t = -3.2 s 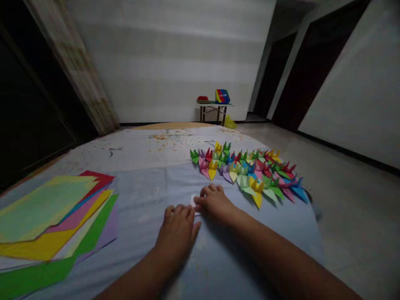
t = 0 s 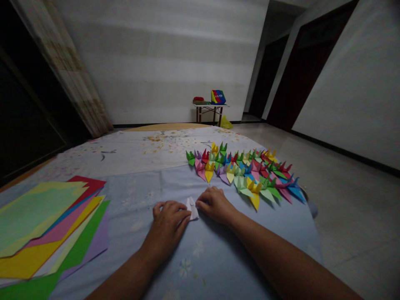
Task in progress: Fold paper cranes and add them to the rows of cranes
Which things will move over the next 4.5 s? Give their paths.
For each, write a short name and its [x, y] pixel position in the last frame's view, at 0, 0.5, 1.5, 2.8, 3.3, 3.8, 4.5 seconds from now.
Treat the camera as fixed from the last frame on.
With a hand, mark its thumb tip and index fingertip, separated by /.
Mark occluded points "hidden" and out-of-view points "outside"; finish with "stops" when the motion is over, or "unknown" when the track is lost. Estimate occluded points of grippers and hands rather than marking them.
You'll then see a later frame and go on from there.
left hand: [188, 218]/[193, 216] [186, 216]/[188, 214] [187, 217]/[186, 212] [187, 224]/[194, 224] [186, 225]/[193, 223] [188, 225]/[196, 226] [183, 237]/[197, 225]
right hand: [197, 203]/[198, 205] [193, 208]/[196, 206] [196, 214]/[197, 211] [200, 219]/[196, 218] [199, 225]/[195, 214] [200, 221]/[196, 215] [200, 221]/[194, 220]

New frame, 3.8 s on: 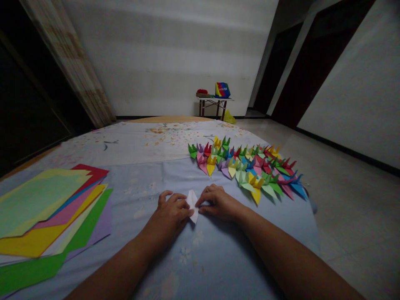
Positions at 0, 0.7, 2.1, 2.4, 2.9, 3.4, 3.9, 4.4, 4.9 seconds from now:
white paper crane: [193, 207] [193, 206] [193, 204] [189, 200] [186, 203] [192, 207] stops
left hand: [188, 217]/[196, 217] [183, 227]/[197, 216] [187, 213]/[193, 213] [192, 206]/[193, 208] [187, 199]/[182, 192] [189, 206]/[189, 199] [188, 209]/[188, 201] [188, 209]/[187, 200] [187, 213]/[191, 212]
right hand: [200, 213]/[196, 207] [201, 213]/[194, 211] [202, 205]/[200, 205] [201, 209]/[191, 199] [201, 193]/[199, 184] [196, 199]/[193, 189] [194, 207]/[196, 202] [197, 206]/[196, 205] [200, 208]/[194, 210]

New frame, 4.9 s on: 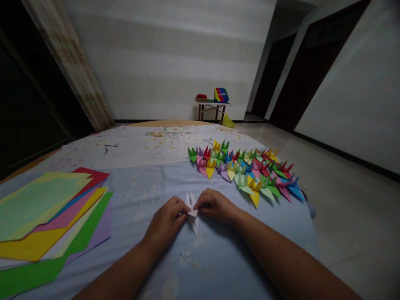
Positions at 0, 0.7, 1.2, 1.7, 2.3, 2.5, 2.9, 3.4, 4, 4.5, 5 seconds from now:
white paper crane: [193, 212] [193, 213] [192, 209] [193, 210] [192, 208] [192, 210] [194, 211] [192, 209] [191, 204] [187, 209] [184, 209]
left hand: [187, 216]/[191, 215] [185, 223]/[193, 220] [187, 237]/[193, 217] [189, 231]/[197, 214] [192, 239]/[198, 219] [191, 243]/[198, 223] [192, 219]/[195, 210] [191, 212]/[186, 218] [195, 204]/[195, 201] [192, 199]/[196, 197] [187, 197]/[194, 194]
right hand: [200, 211]/[194, 212] [202, 215]/[194, 215] [200, 219]/[197, 219] [203, 217]/[198, 217] [203, 218]/[197, 216] [204, 216]/[197, 216] [201, 210]/[194, 207] [195, 213]/[199, 206] [192, 207]/[196, 201] [193, 189]/[191, 186] [191, 187]/[186, 187]

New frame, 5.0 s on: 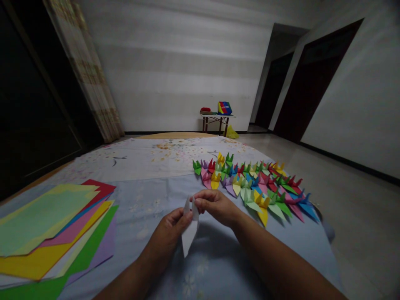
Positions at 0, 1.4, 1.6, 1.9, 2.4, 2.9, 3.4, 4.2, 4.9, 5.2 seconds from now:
white paper crane: [189, 227] [184, 224] [187, 219] [189, 218] [188, 217] [189, 220] [185, 222] [188, 219] stops
left hand: [192, 214]/[199, 210] [198, 204]/[196, 212] [200, 201]/[198, 206] [201, 199]/[198, 200] [199, 196]/[198, 201] [197, 200]/[197, 204] [193, 202]/[195, 202] [193, 202]/[194, 200] [196, 205]/[196, 201] [195, 204]/[197, 202]
right hand: [196, 203]/[191, 202] [198, 205]/[195, 202] [199, 199]/[197, 199] [199, 197]/[198, 198] [198, 197]/[199, 197] [199, 201]/[196, 201] [197, 204]/[193, 203] [197, 203]/[196, 199] [197, 203]/[196, 201] [196, 204]/[196, 203]

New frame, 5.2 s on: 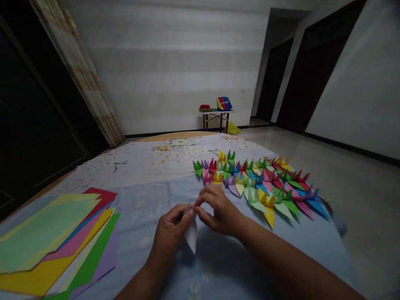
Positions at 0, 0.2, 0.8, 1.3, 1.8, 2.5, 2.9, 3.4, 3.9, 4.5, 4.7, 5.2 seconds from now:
right hand: [197, 210]/[197, 209] [197, 210]/[196, 207] [196, 210]/[197, 205] [198, 206]/[197, 205] [198, 207]/[197, 206] [197, 209]/[197, 206] [198, 204]/[197, 205] [199, 206]/[196, 201] [199, 205]/[198, 205] stops

